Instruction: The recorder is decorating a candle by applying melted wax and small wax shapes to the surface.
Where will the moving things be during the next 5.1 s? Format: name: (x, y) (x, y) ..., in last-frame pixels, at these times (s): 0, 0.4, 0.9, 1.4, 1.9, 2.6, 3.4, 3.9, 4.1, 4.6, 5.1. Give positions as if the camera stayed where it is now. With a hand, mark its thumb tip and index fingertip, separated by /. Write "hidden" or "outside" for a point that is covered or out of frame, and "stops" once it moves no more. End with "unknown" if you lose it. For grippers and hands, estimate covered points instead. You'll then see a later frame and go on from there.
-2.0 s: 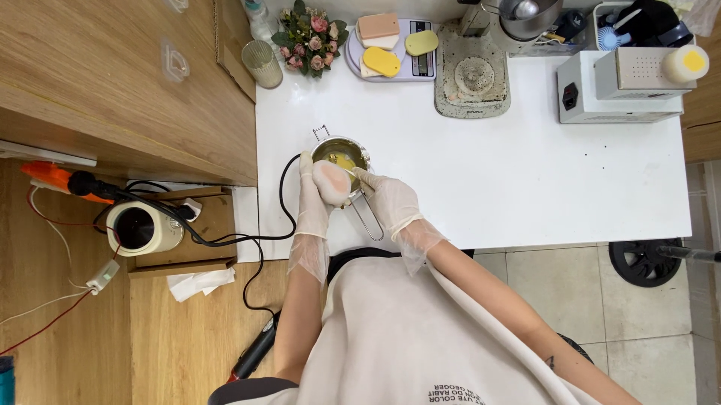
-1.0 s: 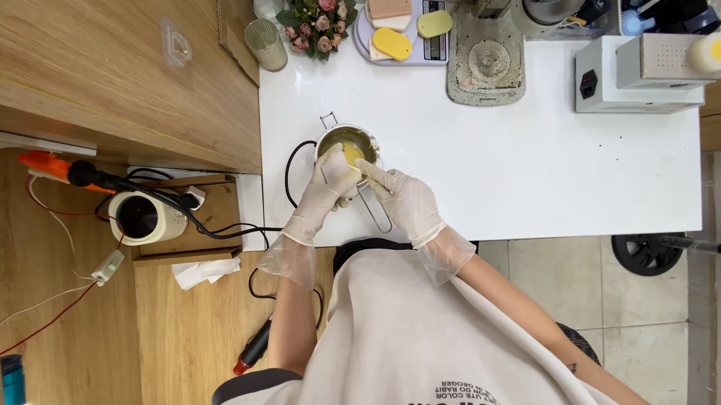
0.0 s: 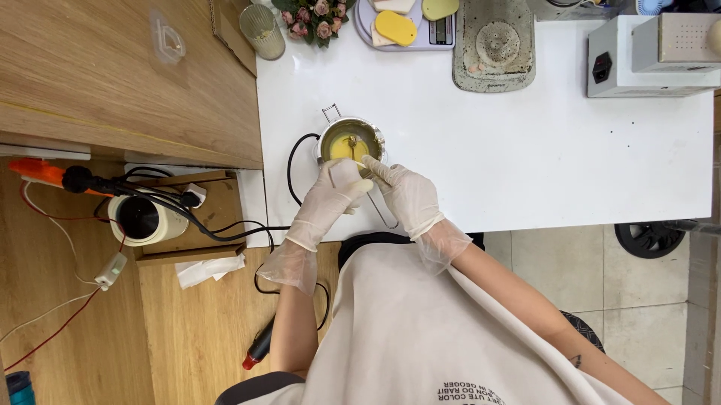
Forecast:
left hand: (368, 183)/(346, 162) (369, 188)/(330, 148) (372, 187)/(329, 156) (378, 187)/(338, 163) (368, 186)/(327, 162) (376, 184)/(330, 163) (375, 186)/(338, 168) (378, 187)/(339, 171) (376, 190)/(335, 169) (374, 189)/(337, 169) (375, 190)/(333, 160)

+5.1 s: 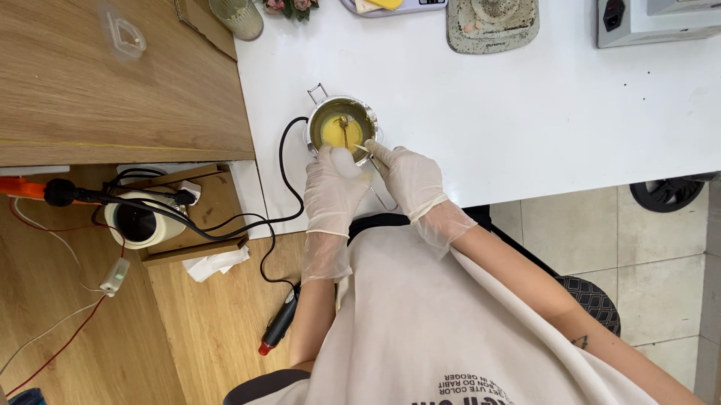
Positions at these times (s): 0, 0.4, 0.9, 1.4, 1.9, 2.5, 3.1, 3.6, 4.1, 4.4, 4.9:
white and pink egg-shaped candle: (345, 163) (342, 165) (343, 165) (335, 165) (336, 166) (337, 167) (338, 168) (344, 170) (336, 156) (337, 151) (337, 139)
thin wax applicator stick: (363, 149) (353, 157) (354, 150) (351, 161) (350, 160) (352, 158) (353, 159) (353, 158) (353, 148) (352, 137) (355, 133)
left hand: (370, 173)/(325, 145) (366, 174)/(323, 140) (371, 175)/(325, 143) (367, 174)/(326, 144) (364, 173)/(327, 146) (365, 175)/(332, 147) (366, 178)/(332, 149) (370, 180)/(341, 151) (356, 157)/(338, 141) (355, 154)/(341, 142) (356, 137)/(353, 132)
right hand: (376, 163)/(367, 145) (367, 169)/(357, 149) (371, 165)/(360, 144) (367, 174)/(355, 151) (366, 174)/(354, 150) (372, 170)/(358, 145) (375, 173)/(360, 148) (370, 169)/(357, 145) (373, 162)/(359, 136) (369, 153)/(357, 127) (373, 153)/(361, 122)

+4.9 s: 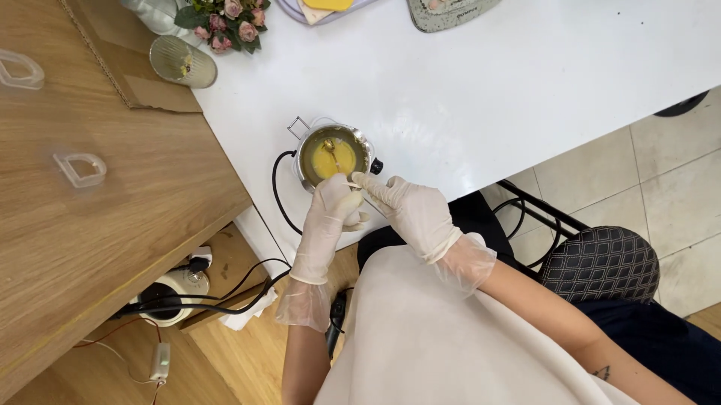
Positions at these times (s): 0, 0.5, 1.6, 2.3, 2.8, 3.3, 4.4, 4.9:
white and pink egg-shaped candle: (337, 195) (338, 190) (336, 199) (336, 192) (342, 185) (342, 179) stops
thin wax applicator stick: (354, 186) (354, 175) (356, 194) (358, 181) (364, 190) (360, 185) (351, 166) (353, 183)
left hand: (356, 194)/(351, 179) (359, 192)/(346, 174) (361, 214)/(335, 169) (363, 193)/(316, 172) (361, 188)/(324, 169) stops
right hand: (377, 200)/(357, 174) (373, 191)/(358, 166) (373, 207)/(356, 183) (379, 192)/(362, 177) (384, 196)/(361, 184) (380, 191)/(359, 176) (370, 174)/(354, 159) (371, 194)/(356, 178)

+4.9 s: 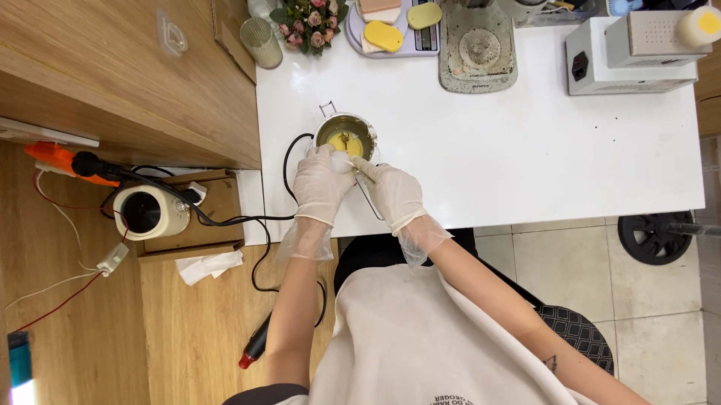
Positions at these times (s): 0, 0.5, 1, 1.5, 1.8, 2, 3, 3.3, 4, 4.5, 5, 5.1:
left hand: (354, 174)/(331, 150) (353, 179)/(330, 153) (356, 171)/(332, 146) (358, 170)/(332, 143) (357, 171)/(333, 143) (357, 175)/(336, 145) (356, 171)/(338, 149) (355, 169)/(343, 152) (361, 177)/(346, 155) (325, 153)/(345, 153) stops

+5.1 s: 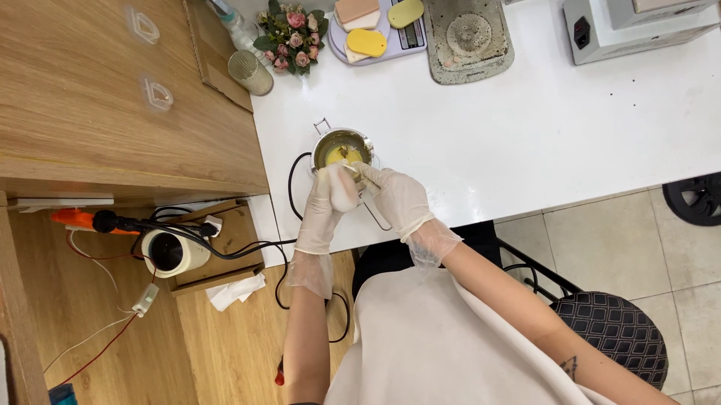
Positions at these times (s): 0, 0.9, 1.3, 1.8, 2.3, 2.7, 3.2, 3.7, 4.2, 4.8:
white and pink egg-shaped candle: (342, 188) (340, 179) (344, 179) (337, 179) (338, 176) (337, 177) (343, 176) (347, 177) (321, 170) (319, 166)
left hand: (324, 171)/(340, 162) (356, 186)/(326, 151) (355, 189)/(330, 153) (358, 192)/(327, 154) (360, 189)/(331, 153) (352, 186)/(334, 151) (340, 166)/(335, 147) (337, 162)/(337, 148) (311, 166)/(317, 141) (283, 148)/(325, 148)

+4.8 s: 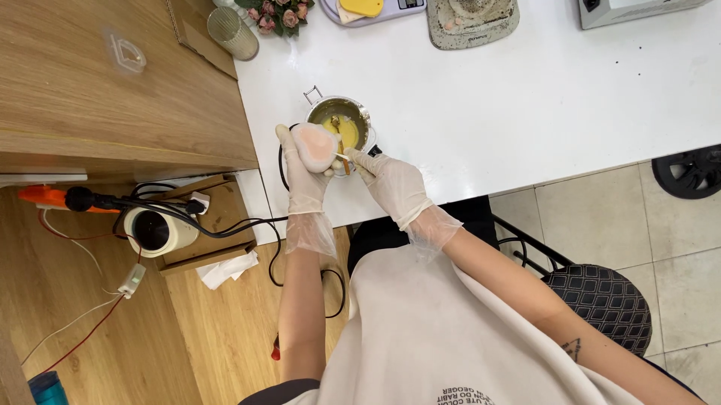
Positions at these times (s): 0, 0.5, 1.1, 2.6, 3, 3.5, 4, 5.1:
thin wax applicator stick: (344, 158) (346, 153) (348, 147) (347, 155) (348, 154) (350, 148) (353, 143) (357, 143)
left hand: (275, 128)/(320, 128) (276, 127)/(321, 131) (280, 128)/(323, 136) (275, 126)/(317, 131) (277, 124)/(317, 128) (282, 125)/(323, 131) (283, 126)/(325, 134) (290, 126)/(331, 133)
right hand: (357, 168)/(349, 151) (357, 165)/(349, 149) (359, 161)/(354, 146) (362, 166)/(354, 152) (361, 166)/(353, 151) (364, 161)/(357, 147) (365, 157)/(361, 142) (370, 156)/(363, 143)

